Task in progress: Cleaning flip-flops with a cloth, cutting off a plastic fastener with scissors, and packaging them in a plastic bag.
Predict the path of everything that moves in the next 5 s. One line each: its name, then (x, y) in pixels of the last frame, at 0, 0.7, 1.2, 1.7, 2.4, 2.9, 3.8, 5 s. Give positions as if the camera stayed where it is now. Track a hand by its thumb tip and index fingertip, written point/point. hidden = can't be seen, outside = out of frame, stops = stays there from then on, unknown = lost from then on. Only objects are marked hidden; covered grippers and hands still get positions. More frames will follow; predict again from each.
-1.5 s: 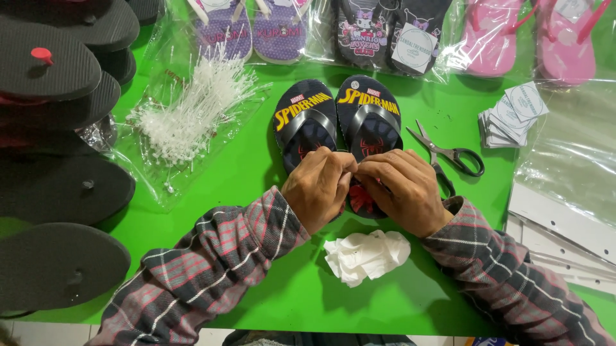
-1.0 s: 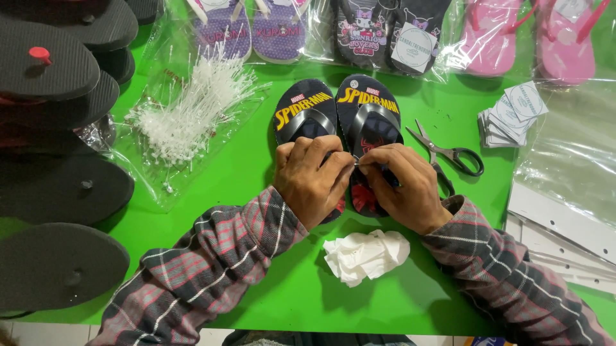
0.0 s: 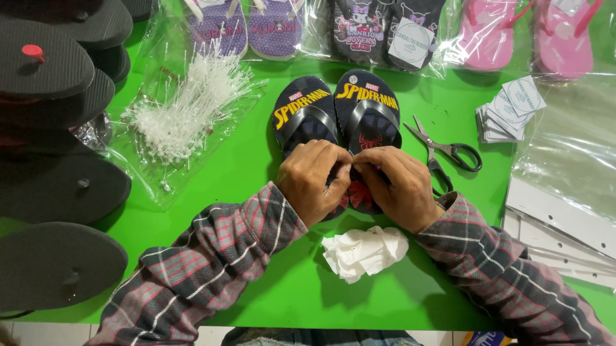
right hand: (359, 161)/(354, 160) (359, 160)/(354, 162) (356, 159)/(356, 160) (360, 158)/(360, 160) (356, 160)/(357, 159) (356, 157)/(354, 154) (357, 160)/(363, 163) (358, 163)/(364, 169)

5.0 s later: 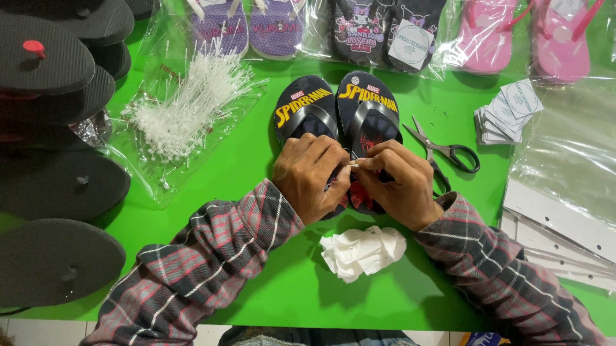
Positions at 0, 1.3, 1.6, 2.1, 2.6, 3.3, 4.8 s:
right hand: (357, 163)/(363, 169) (354, 165)/(353, 162) stops

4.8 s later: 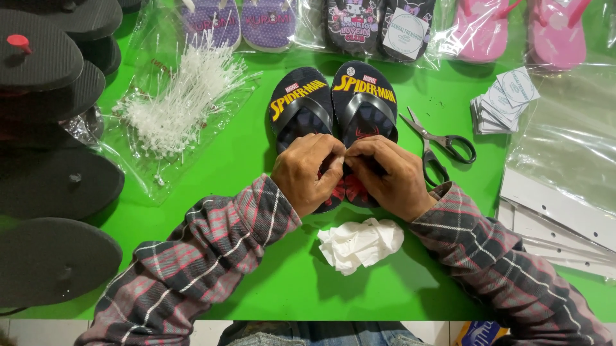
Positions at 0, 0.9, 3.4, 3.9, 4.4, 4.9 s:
black Spider-Man flip-flop: (304, 131) (305, 126) (312, 164) stops
thin white plastic fastener: (345, 155) (350, 149) (361, 181) stops
clear plastic bag with white header: (564, 156) (564, 156) (589, 27) (503, 52) (438, 96) (400, 100)
left hand: (339, 156)/(342, 158) (354, 190)/(352, 147) (440, 235)/(390, 122) outside (473, 239)/(461, 260) (449, 236)/(439, 258)
right hand: (349, 155)/(348, 157) (373, 143)/(371, 143) outside (422, 49)/(446, 58) (287, 49)/outside (255, 62)/outside

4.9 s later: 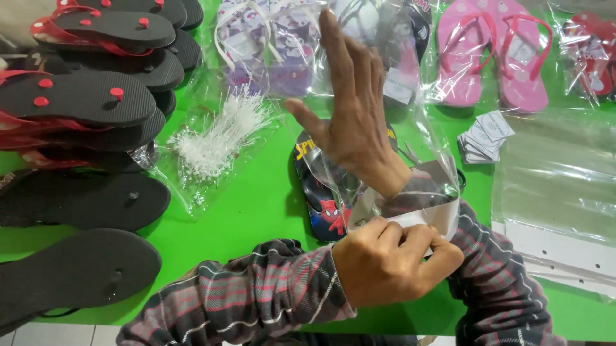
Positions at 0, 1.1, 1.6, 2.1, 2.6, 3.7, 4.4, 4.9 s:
black Spider-Man flip-flop: (322, 183) (322, 183) (346, 171) (374, 153) (368, 142) (351, 135) (348, 107) (340, 112)
black Spider-Man flip-flop: (376, 157) (376, 157) (390, 196) (384, 208) (349, 191) (337, 177) (309, 141) (303, 152)
clear plastic bag with white header: (385, 125) (265, 81) (266, 80) (273, 92) (267, 107) (293, 111) (345, 132) (337, 144)
left hand: (432, 229)/(427, 249) (281, 136)/(294, 124) (289, 144)/(297, 128) (294, 148)/(314, 131) (361, 159)/(357, 158) (355, 146)/(356, 156) (411, 212)/(405, 221) (358, 245)/(370, 201)
right hand: (284, 104)/(332, 28) (387, 159)/(337, 145) (399, 186)/(384, 166) (402, 191)/(389, 172) (372, 171)/(367, 160) (381, 229)/(386, 177) (349, 176)/(349, 146) (350, 185)/(348, 165)

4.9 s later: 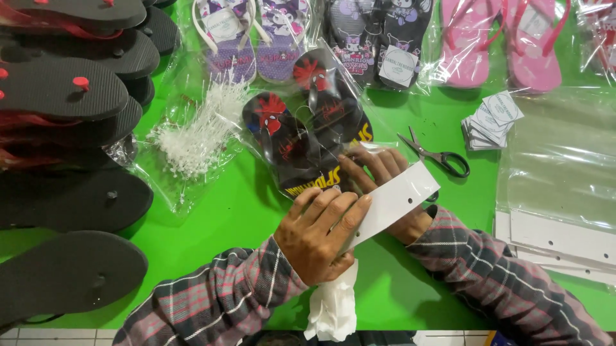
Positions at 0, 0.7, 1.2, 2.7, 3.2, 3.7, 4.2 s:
black Spider-Man flip-flop: (289, 149) (293, 147) (294, 145) (277, 158) (285, 149) (276, 141) (275, 140)
clear plastic bag with white header: (327, 139) (327, 137) (325, 136) (320, 146) (322, 137) (314, 133) (314, 133)
left hand: (353, 245)/(366, 199) (344, 232)/(368, 198) (338, 226)/(356, 195) (371, 300)/(381, 224) (353, 241)/(377, 216) (356, 237)/(375, 210) (360, 234)/(367, 210)
right hand: (345, 178)/(343, 158) (333, 175)/(326, 149) (332, 206)/(321, 172) (321, 192)/(302, 172) (337, 178)/(332, 158) (338, 184)/(327, 155) (499, 119)/(518, 101)

